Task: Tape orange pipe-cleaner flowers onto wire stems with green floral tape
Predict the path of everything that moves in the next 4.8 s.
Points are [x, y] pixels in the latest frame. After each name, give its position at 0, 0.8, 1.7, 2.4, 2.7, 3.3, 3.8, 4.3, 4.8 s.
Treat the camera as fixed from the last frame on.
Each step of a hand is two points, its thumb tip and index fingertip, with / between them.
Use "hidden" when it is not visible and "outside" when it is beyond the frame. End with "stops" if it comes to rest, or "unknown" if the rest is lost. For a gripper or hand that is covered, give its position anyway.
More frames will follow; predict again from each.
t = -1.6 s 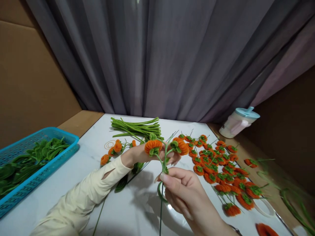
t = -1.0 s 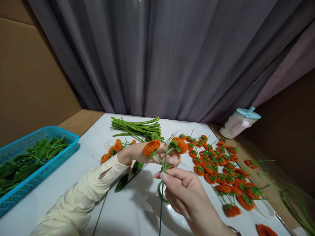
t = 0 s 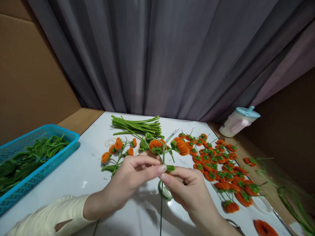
left hand: [164, 168]/[165, 173] [166, 160]/[172, 167] [162, 161]/[162, 165] [162, 163]/[162, 164] [162, 162]/[161, 165] [160, 160]/[160, 163] [160, 161]/[160, 161] [159, 162]/[160, 163] [163, 162]/[164, 164]
right hand: [157, 176]/[158, 186] [163, 168]/[159, 175] [162, 171]/[166, 190] [165, 170]/[159, 182] [163, 169]/[163, 184] [164, 168]/[161, 173] [165, 169]/[161, 173] [167, 175]/[161, 179] [165, 170]/[164, 175]

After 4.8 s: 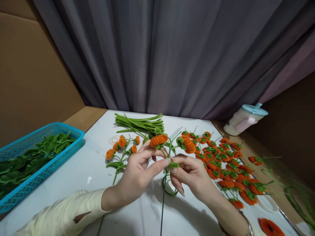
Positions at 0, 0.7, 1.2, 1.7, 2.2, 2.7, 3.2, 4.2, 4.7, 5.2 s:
wire stem with orange pipe-cleaner flowers: [168, 155] [169, 154] [168, 150] [163, 145] [163, 147] [165, 149] stops
left hand: [167, 158]/[168, 161] [167, 158]/[168, 162] [168, 152]/[169, 155] [164, 146]/[164, 150] [165, 148]/[164, 151] [165, 151]/[164, 153] [167, 151]/[166, 155] [167, 152]/[167, 157] [168, 151]/[168, 154] [167, 152]/[166, 153]
right hand: [170, 166]/[168, 171] [172, 168]/[169, 174] [169, 156]/[166, 159] [165, 149]/[166, 160] [165, 150]/[168, 163] [173, 149]/[175, 150] [176, 150]/[176, 149] [177, 159]/[172, 163] [175, 157]/[172, 158] [164, 161]/[172, 164]

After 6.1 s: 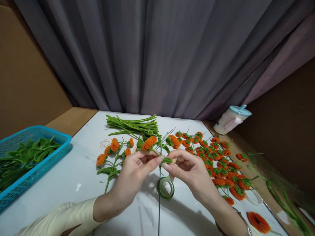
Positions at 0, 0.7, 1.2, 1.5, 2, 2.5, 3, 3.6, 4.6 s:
left hand: [164, 156]/[161, 157] [165, 160]/[164, 158] [164, 159]/[169, 155] [163, 156]/[167, 152] [163, 155]/[162, 154] [166, 158]/[165, 166] [166, 159]/[164, 170] [168, 159]/[164, 172] [160, 149]/[158, 167]
right hand: [164, 166]/[168, 162] [164, 165]/[162, 160] [162, 163]/[161, 160] [163, 162]/[160, 160] [161, 162]/[160, 165] [161, 163]/[156, 169] [160, 171]/[159, 169] [163, 171]/[165, 174] [164, 167]/[167, 176]

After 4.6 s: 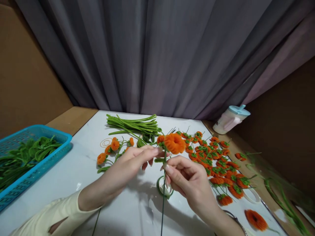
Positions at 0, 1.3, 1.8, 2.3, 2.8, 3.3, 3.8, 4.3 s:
wire stem with orange pipe-cleaner flowers: [165, 155] [157, 154] [158, 155] [157, 154] [156, 156] [155, 158] [157, 157] [158, 157]
left hand: [160, 148]/[158, 166] [160, 158]/[151, 170] [158, 159]/[155, 162] [160, 157]/[151, 163] [158, 153]/[146, 162] [158, 158]/[145, 168] [162, 159]/[149, 168] [160, 163]/[154, 171]
right hand: [164, 165]/[167, 174] [156, 164]/[157, 171] [156, 168]/[158, 173] [156, 165]/[159, 173] [163, 172]/[156, 177] [161, 164]/[158, 175] [156, 168]/[155, 177] [158, 167]/[156, 175]

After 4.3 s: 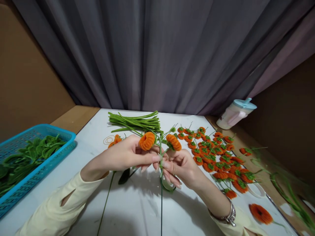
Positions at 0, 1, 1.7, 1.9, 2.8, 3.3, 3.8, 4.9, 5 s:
left hand: [162, 158]/[157, 166] [160, 157]/[158, 158] [163, 155]/[150, 159] [162, 153]/[146, 158] [162, 155]/[148, 160] [164, 157]/[162, 153] [164, 164]/[167, 140] [158, 153]/[156, 155] [158, 153]/[155, 155]
right hand: [161, 162]/[159, 171] [158, 157]/[158, 165] [159, 160]/[161, 169] [158, 159]/[159, 169] [159, 161]/[159, 166] [162, 165]/[160, 171] [158, 168]/[153, 174] [155, 161]/[160, 181] [156, 161]/[160, 182]

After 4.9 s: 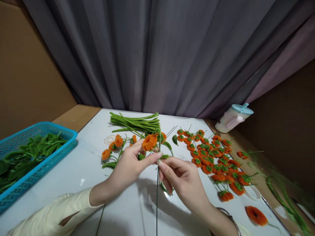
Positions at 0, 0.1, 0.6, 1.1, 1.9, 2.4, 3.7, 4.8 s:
wire stem with orange pipe-cleaner flowers: [159, 153] [160, 153] [160, 153] [163, 156] [156, 153] [158, 156] [168, 157] [165, 155]
left hand: [160, 152]/[158, 155] [160, 153]/[157, 155] [167, 160]/[159, 166] [169, 165]/[164, 171] [150, 149]/[152, 159] [156, 153]/[150, 162] [175, 158]/[166, 162] [164, 150]/[164, 147]
right hand: [157, 160]/[161, 180] [158, 161]/[161, 181] [157, 167]/[159, 178] [160, 172]/[156, 178] [155, 162]/[154, 171] [157, 164]/[157, 176] [166, 172]/[164, 179] [162, 167]/[167, 175]

